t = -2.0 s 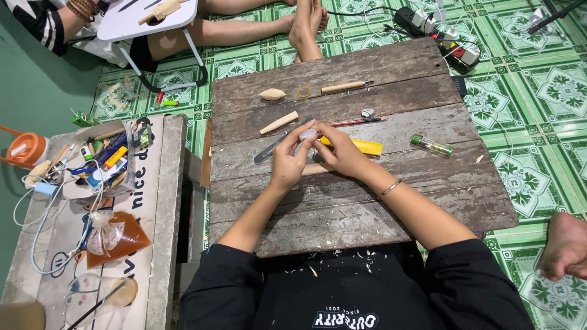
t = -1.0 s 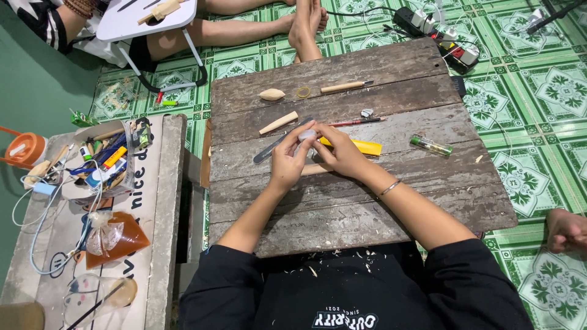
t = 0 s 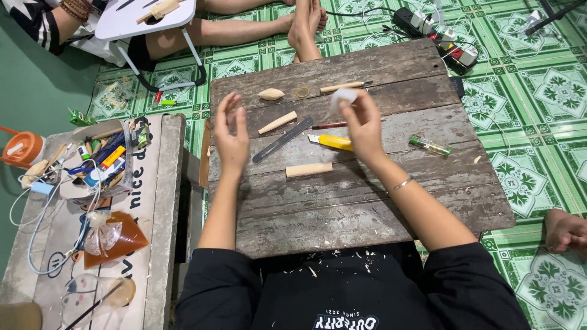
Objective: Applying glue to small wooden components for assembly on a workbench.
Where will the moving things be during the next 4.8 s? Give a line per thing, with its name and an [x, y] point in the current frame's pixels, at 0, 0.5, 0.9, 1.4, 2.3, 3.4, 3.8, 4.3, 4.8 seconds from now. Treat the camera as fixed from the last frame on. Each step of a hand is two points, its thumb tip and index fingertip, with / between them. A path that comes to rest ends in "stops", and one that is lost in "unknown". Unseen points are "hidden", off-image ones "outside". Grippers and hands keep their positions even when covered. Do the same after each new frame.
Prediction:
small white glue bottle: [342, 98] [362, 89] [359, 90] [363, 94] [357, 96] [421, 179] [420, 181] [393, 182] [393, 180]
left hand: [241, 108]/[237, 91] [267, 128]/[267, 121] [288, 126]/[288, 125] [288, 125]/[286, 125] [288, 126]/[287, 125] [343, 205]/[344, 202] [348, 192]/[349, 190] [342, 192]/[348, 181] [344, 187]/[350, 184]
right hand: [337, 103]/[337, 96] [371, 87]/[367, 91] [369, 88]/[364, 92] [371, 88]/[366, 90] [364, 91]/[359, 92] [432, 174]/[427, 174] [422, 180]/[424, 176] [389, 180]/[386, 170] [390, 179]/[386, 170]

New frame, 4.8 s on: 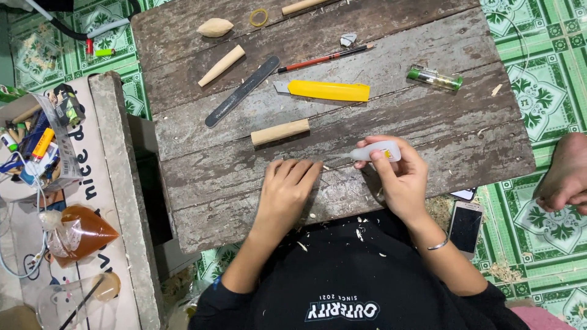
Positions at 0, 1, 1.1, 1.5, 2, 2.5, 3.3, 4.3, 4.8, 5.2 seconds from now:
small white glue bottle: [378, 152] [382, 150] [383, 150] [372, 156] [357, 166] [334, 157] [374, 175] [359, 181] [356, 183] [355, 187]
tiny wooden sliver: [326, 167] [323, 168] [324, 168] [323, 168] [316, 173] [318, 179] [321, 188] stops
left hand: [316, 168]/[324, 162] [312, 170]/[317, 161] [311, 170]/[317, 162] [314, 178]/[321, 164] [311, 192]/[311, 171] [315, 185]/[313, 140] [325, 211]/[327, 192] [296, 195]/[300, 194] [291, 194]/[298, 198] [298, 197]/[299, 192]
right hand: [373, 151]/[369, 138] [381, 147]/[375, 136] [381, 148]/[375, 136] [367, 154]/[362, 143] [347, 165]/[345, 152] [329, 165]/[328, 152] [365, 176]/[358, 169] [347, 180]/[344, 170] [345, 181]/[343, 173] [342, 186]/[341, 176]

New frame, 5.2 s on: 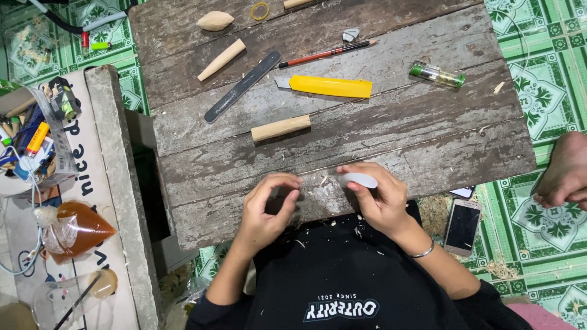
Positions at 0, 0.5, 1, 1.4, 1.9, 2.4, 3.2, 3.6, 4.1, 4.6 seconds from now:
small white glue bottle: [359, 180] [358, 181] [352, 177] [347, 179] [334, 182] stops
left hand: [300, 190]/[301, 185] [340, 187]/[357, 161] [345, 192]/[361, 164] [321, 194]/[328, 158] [325, 193]/[336, 173] [324, 189]/[335, 169] [342, 199]/[345, 152] [343, 202]/[345, 156] [340, 201]/[343, 158] [340, 199]/[339, 152]
right hand: [345, 179]/[344, 169] [347, 183]/[347, 175] [341, 180]/[345, 176] [336, 181]/[334, 171] [330, 186]/[333, 176] [329, 186]/[332, 180] [326, 186]/[323, 173] stops

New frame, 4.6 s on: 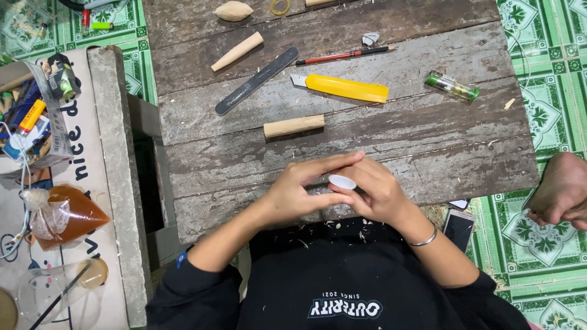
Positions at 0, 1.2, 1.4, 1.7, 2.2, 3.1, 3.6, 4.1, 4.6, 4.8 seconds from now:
small white glue bottle: [342, 182] [348, 185] [347, 187] [347, 187] [342, 186] [340, 189] [341, 185] [347, 183] [341, 184] [331, 191]
left hand: [351, 201]/[354, 153] [343, 217]/[334, 187] [343, 218]/[332, 187] [340, 215]/[330, 187] [340, 213]/[328, 188] [338, 211]/[326, 189] [338, 210]/[327, 187] [337, 209]/[328, 182] [332, 210]/[326, 184] [312, 197]/[306, 179]

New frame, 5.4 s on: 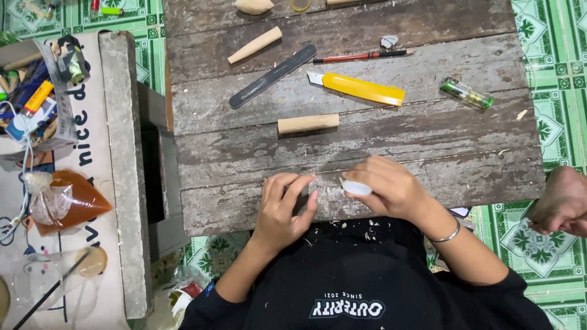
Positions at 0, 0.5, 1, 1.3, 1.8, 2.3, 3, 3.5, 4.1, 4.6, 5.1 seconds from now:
small white glue bottle: [356, 187] [379, 163] [278, 170] [274, 175] [279, 170] [284, 175] [286, 182] stops
yellow utility knife: [359, 88] [359, 88] [359, 88] [347, 76] [356, 72] [343, 170] [340, 176] [339, 179] [338, 181] [337, 181] [350, 166]
left hand: [316, 190]/[314, 176] [323, 213]/[320, 204] [278, 175]/[300, 165] [278, 177]/[289, 173] [282, 168]/[295, 166] [311, 178]/[303, 167] [314, 182]/[303, 187] [323, 185]/[306, 190] [321, 183]/[307, 191] [322, 182]/[308, 188] [317, 176]/[301, 192]
right hand: [348, 191]/[343, 176] [375, 169]/[376, 156] [339, 140]/[339, 134] [336, 60]/[338, 40] [363, 91]/[361, 69] [338, 178]/[335, 156] [335, 183]/[329, 160] [336, 185]/[328, 163] [336, 186]/[329, 164] [337, 186]/[329, 166] [342, 175]/[344, 147]

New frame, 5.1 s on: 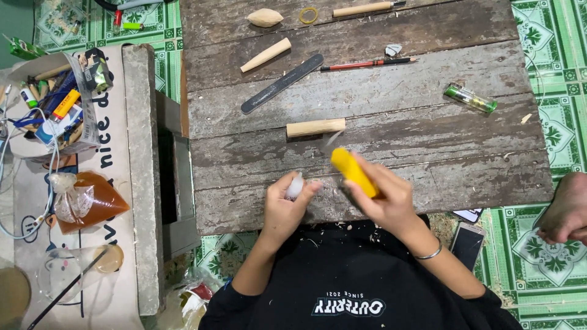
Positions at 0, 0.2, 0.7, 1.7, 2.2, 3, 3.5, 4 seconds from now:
small white glue bottle: [295, 187] [296, 187] [298, 216] [309, 211] [324, 230] [381, 168] [377, 163] [358, 175]
yellow utility knife: [355, 173] [357, 158] [408, 136] [421, 110] [423, 114] stops
left hand: [323, 183]/[308, 199] [329, 191]/[310, 198] [330, 210]/[310, 216] [334, 206]/[318, 212] [350, 219]/[338, 222] [353, 215]/[354, 190] [349, 213]/[346, 188] [347, 212]/[345, 191]
right hand: [347, 183]/[349, 155] [353, 169]/[354, 143] [418, 135]/[412, 134] [426, 121]/[427, 95] [334, 233]/[330, 214] [377, 181]/[372, 159] [378, 173]/[379, 154] [360, 185]/[355, 169]

